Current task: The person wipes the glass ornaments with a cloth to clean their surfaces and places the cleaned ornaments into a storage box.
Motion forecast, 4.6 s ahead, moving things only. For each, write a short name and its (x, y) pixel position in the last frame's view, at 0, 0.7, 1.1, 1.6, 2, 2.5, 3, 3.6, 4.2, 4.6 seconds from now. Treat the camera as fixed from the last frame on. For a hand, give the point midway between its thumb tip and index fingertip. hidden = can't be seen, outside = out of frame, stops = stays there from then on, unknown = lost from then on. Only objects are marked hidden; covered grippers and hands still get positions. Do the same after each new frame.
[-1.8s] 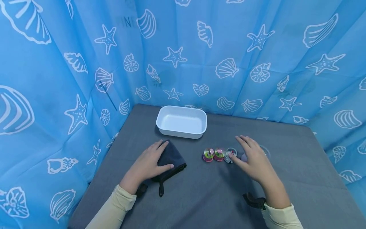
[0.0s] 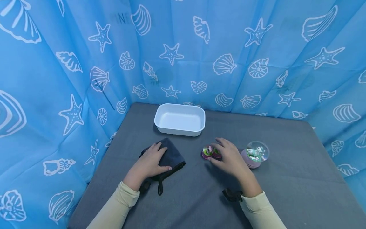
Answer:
right hand: (213, 152) (213, 153) (215, 153) (215, 162) (213, 160) (213, 159) (212, 157) (209, 158) stops

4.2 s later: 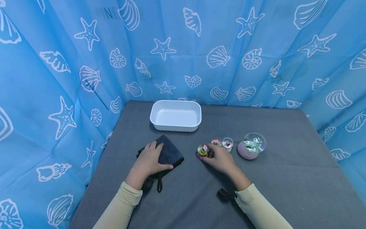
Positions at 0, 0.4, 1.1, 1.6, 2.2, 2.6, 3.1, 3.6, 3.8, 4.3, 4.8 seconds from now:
dark gray cleaning cloth: (165, 156) (165, 156) (166, 157) (167, 156) (167, 156) (167, 155) (167, 154) (166, 150) (169, 149) (179, 146) (181, 142)
left hand: (170, 154) (170, 152) (170, 155) (171, 157) (172, 155) (171, 154) (170, 154) (169, 150) (175, 149) (187, 144) (189, 141)

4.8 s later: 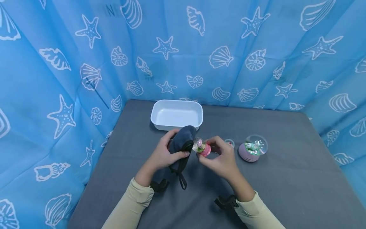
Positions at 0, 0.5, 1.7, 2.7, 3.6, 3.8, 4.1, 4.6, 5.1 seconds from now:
dark gray cleaning cloth: (182, 144) (183, 140) (190, 127) (180, 128) stops
small snow globe with pink base: (202, 148) (205, 143) (199, 128) (191, 129) (194, 131) (193, 132) (193, 132) (193, 131) (195, 130)
left hand: (190, 142) (192, 138) (191, 122) (185, 120) stops
right hand: (205, 150) (209, 144) (206, 132) (199, 133) (199, 134) (199, 135) (199, 135) (199, 133) (200, 131)

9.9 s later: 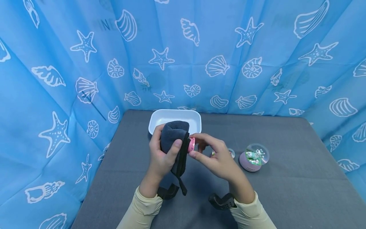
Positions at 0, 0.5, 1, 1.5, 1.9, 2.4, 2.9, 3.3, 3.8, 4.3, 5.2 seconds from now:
small snow globe with pink base: (190, 145) (191, 147) (189, 145) (190, 143) (191, 141) (192, 141) (192, 143) (192, 145) (197, 142) stops
left hand: (181, 133) (181, 133) (180, 133) (179, 133) (174, 131) (180, 132) (178, 130) (178, 130) (175, 129) (173, 132) (183, 134)
right hand: (194, 147) (194, 148) (193, 147) (197, 143) (201, 138) (199, 139) (196, 142) (194, 146) (199, 143) (199, 142) (197, 140)

